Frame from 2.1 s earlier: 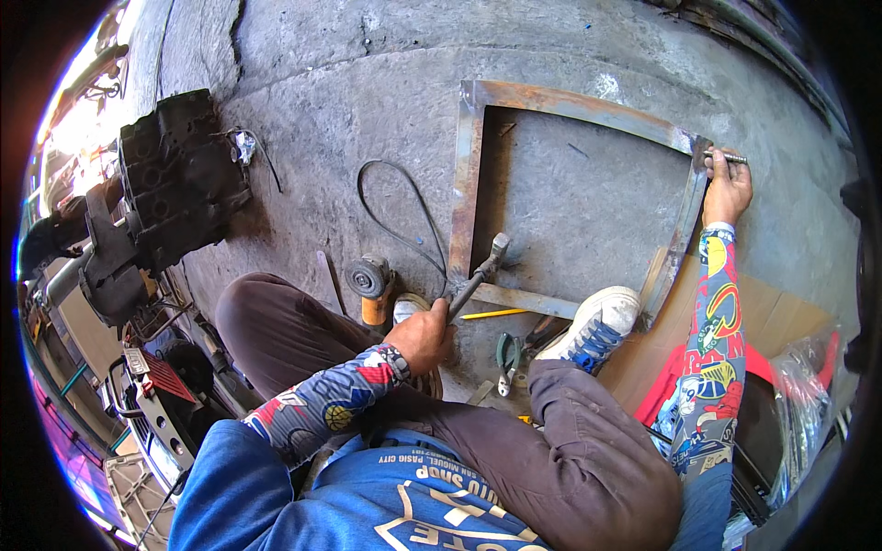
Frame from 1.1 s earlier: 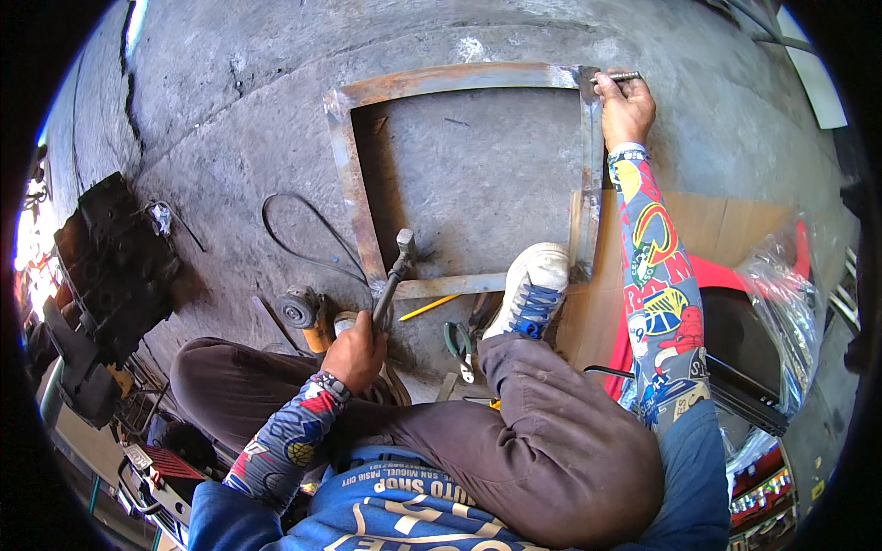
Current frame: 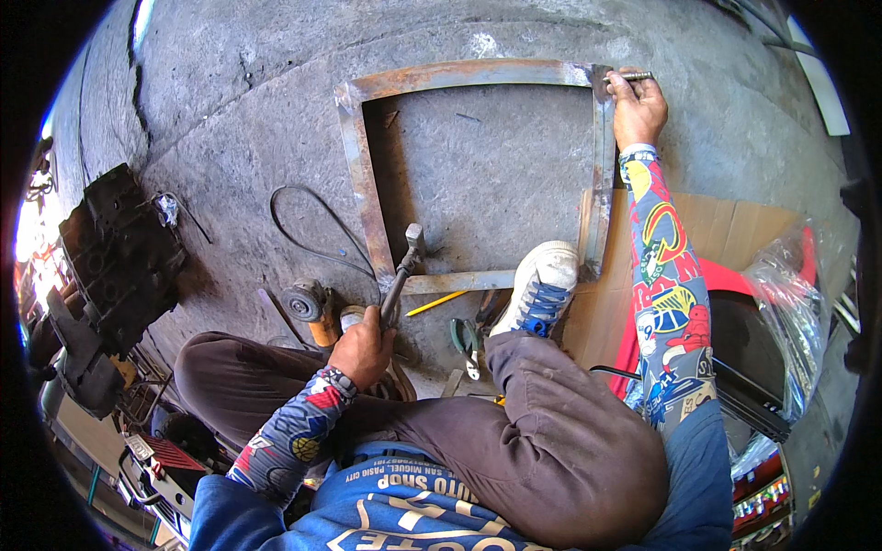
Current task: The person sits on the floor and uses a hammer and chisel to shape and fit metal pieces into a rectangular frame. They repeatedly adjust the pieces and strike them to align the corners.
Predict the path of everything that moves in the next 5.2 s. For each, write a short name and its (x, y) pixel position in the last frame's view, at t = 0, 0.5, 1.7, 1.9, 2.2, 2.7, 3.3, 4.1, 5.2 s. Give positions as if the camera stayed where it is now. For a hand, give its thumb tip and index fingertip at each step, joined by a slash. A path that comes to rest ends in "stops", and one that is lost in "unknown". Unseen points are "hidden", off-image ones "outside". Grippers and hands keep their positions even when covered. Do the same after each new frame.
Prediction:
small steel hammer with dark handle: (402, 271) (401, 274) (542, 99) (537, 95) (532, 99) (549, 119) (517, 122) (518, 126) (588, 88)
short metal chisel: (628, 77) (626, 76) (618, 73) (617, 73) (620, 75) (621, 75) (621, 77) (620, 77) (604, 80)
left hand: (391, 332)/(375, 320) (392, 333)/(377, 321) (530, 142)/(517, 147) (523, 138)/(513, 143) (518, 143)/(506, 144) (536, 166)/(520, 162) (510, 169)/(494, 170) (508, 174)/(494, 169) (576, 122)/(552, 113)

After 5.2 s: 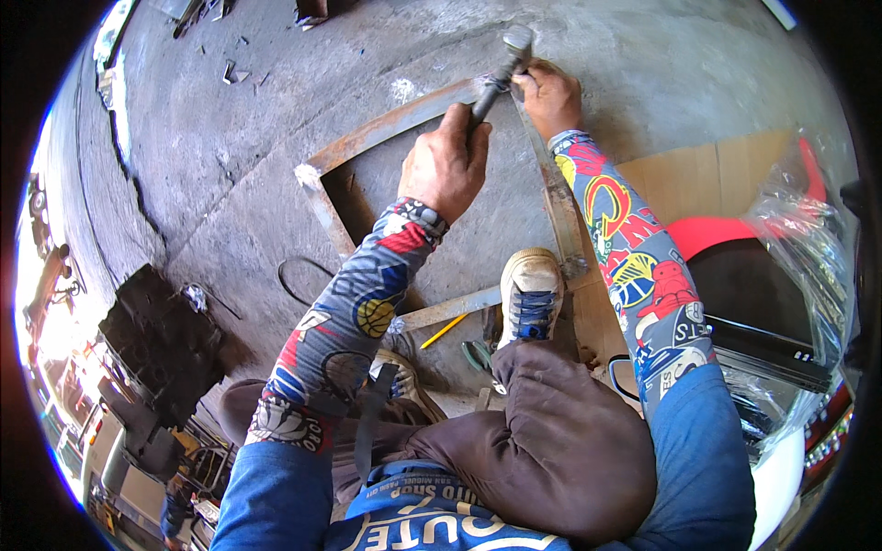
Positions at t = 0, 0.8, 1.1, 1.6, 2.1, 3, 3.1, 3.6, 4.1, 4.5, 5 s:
small steel hammer with dark handle: (491, 92) (488, 1) (449, 98) (418, 205) (440, 151) (397, 230) (396, 230) (399, 220) (435, 261) (443, 267) (454, 272)
short metal chisel: (522, 72) (517, 68) (518, 68) (537, 59) (531, 64) (561, 73) (558, 74) (540, 50) (336, 128) (318, 130) (325, 138)
left hand: (489, 129)/(468, 130) (488, 87)/(472, 91) (447, 141)/(428, 156) (417, 229)/(413, 245) (437, 185)/(428, 204) (391, 257)/(383, 257) (390, 264)/(382, 258) (392, 253)/(380, 251) (438, 290)/(424, 293) (451, 297)/(434, 295) (458, 302)/(441, 298)
right hand: (517, 75)/(518, 64) (516, 73)/(518, 64) (515, 70)/(518, 62) (523, 69)/(523, 65) (521, 70)/(525, 65) (552, 70)/(548, 73) (548, 71)/(544, 75) (523, 51)/(526, 54) (337, 148)/(338, 140) (319, 148)/(321, 142) (326, 153)/(324, 148)

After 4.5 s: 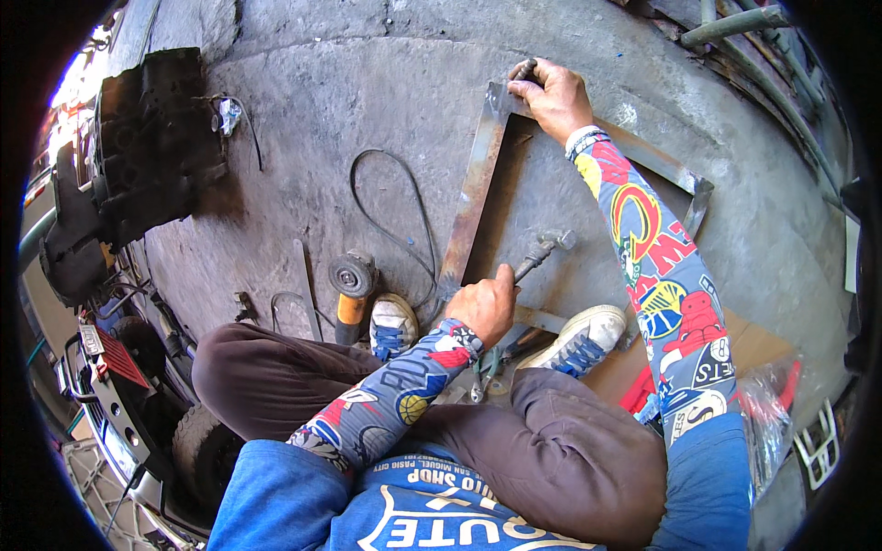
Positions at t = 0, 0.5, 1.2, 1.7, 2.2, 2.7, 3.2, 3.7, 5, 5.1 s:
small steel hammer with dark handle: (528, 264) (535, 275) (533, 286) (475, 156) (477, 160) (487, 147) (472, 146) (436, 160) (452, 184) (455, 182)
short metal chisel: (525, 70) (529, 83) (531, 104) (528, 100) (531, 104) (528, 116) (527, 121) (526, 115) (536, 109) (537, 112)
left hand: (517, 294)/(502, 283) (520, 302)/(506, 290) (520, 311)/(504, 307) (475, 209)/(457, 221) (481, 208)/(463, 220) (487, 187)/(465, 197) (472, 185)/(453, 196) (439, 199)/(426, 221) (456, 221)/(455, 245) (459, 220)/(459, 243)
right hand: (511, 85)/(515, 80) (518, 94)/(518, 89) (525, 112)/(523, 104) (521, 108)/(523, 101) (524, 108)/(531, 99) (525, 121)/(525, 108) (531, 124)/(527, 115) stops

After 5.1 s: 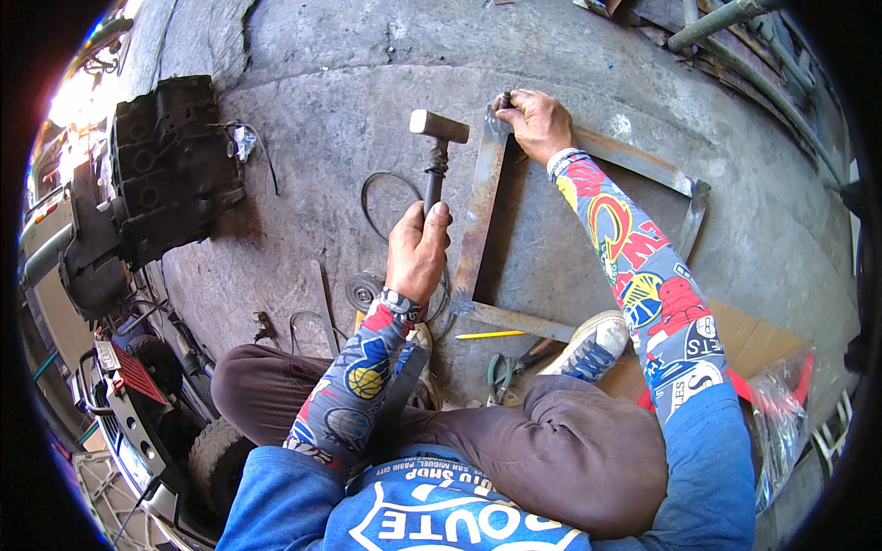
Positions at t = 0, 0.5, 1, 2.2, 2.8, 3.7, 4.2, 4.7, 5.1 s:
small steel hammer with dark handle: (436, 172) (404, 104) (416, 134) (431, 140) (424, 144) (410, 182) (404, 229) (438, 341) (466, 318)
short metal chisel: (504, 102) (495, 113) (526, 87) (500, 110) (494, 118) (654, 356) (618, 338) (645, 280) (651, 259)
rectangular rusty steel frame: (575, 229) (575, 229) (575, 229) (575, 229) (575, 229) (575, 229) (558, 211) (564, 167) (563, 144)
left hand: (443, 205)/(445, 227) (435, 168)/(439, 167) (427, 179)/(436, 197) (442, 189)/(441, 194) (426, 183)/(413, 179) (394, 209)/(397, 189) (404, 252)/(394, 259) (425, 363)/(418, 348) (459, 345)/(448, 328)
right hand: (499, 111)/(500, 105) (504, 116)/(494, 106) (514, 98)/(512, 98) (500, 117)/(499, 107) (497, 123)/(495, 115) (653, 345)/(641, 345) (617, 335)/(606, 337) (653, 269)/(644, 262) (653, 256)/(643, 248)

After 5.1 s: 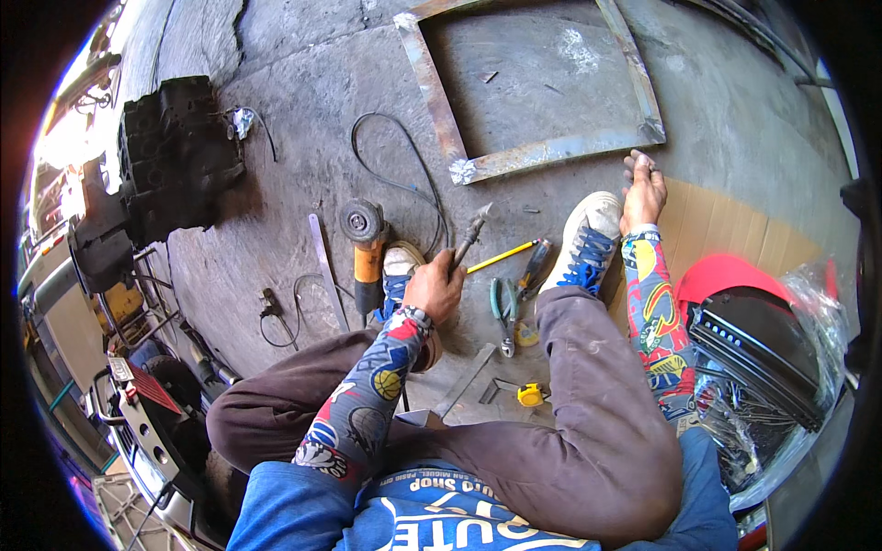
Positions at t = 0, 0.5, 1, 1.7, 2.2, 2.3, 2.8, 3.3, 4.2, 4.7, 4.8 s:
small steel hammer with dark handle: (466, 244) (451, 212) (441, 215) (436, 199) (485, 200) (499, 190) (491, 179) stops
short metal chisel: (641, 161) (661, 148) (643, 168) (606, 174) (668, 178) (673, 177) (656, 175) (642, 168) (653, 175) (642, 167) (642, 167)
rectangular rusty steel frame: (531, 69) (534, 73) (518, 86) (534, 79) (550, 80) stops
left hand: (461, 270)/(449, 258) (450, 241)/(448, 239) (442, 244)/(437, 238) (441, 223)/(439, 225) (481, 229)/(475, 224) (493, 219)/(483, 218) (485, 205)/(471, 205) (485, 207)/(473, 207) (491, 210)/(478, 210) stops
right hand: (641, 156)/(632, 154) (649, 150)/(652, 137) (623, 166)/(635, 173) (588, 181)/(604, 162) (663, 177)/(664, 167) (664, 178)/(667, 168) (648, 172)/(655, 168) (635, 169)/(637, 167) (641, 173)/(646, 168) (632, 169)/(637, 165) (630, 168)/(636, 164)

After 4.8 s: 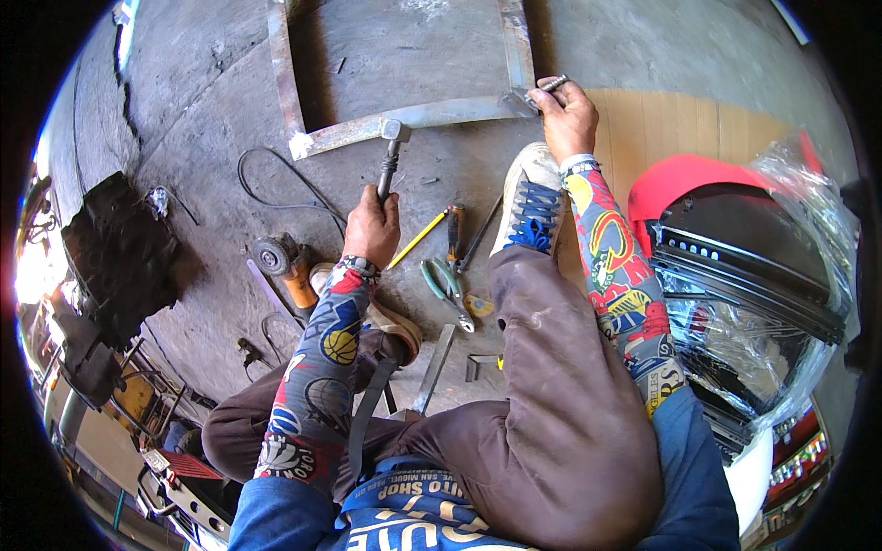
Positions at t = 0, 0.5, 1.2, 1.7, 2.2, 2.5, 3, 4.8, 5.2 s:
small steel hammer with dark handle: (389, 165) (387, 166) (395, 157) (511, 126) (494, 110) (501, 124) (384, 183) (508, 112) (499, 119)
short metal chisel: (547, 88) (543, 90) (535, 92) (531, 95) (527, 98) (538, 96) (556, 93) hidden hidden
left hand: (394, 196)/(380, 203) (393, 195)/(379, 204) (403, 188)/(389, 203) (505, 157)/(482, 161) (492, 142)/(467, 146) (510, 145)/(487, 145) (385, 212)/(384, 231) (506, 148)/(488, 148) (496, 150)/(472, 160)
right hand: (534, 94)/(540, 88) (530, 92)/(536, 90) (526, 96)/(530, 90) (526, 101)/(527, 93) (527, 101)/(523, 91) (526, 103)/(524, 92) (541, 93)/(544, 95) (516, 102)/(521, 94) (518, 99)/(521, 92)

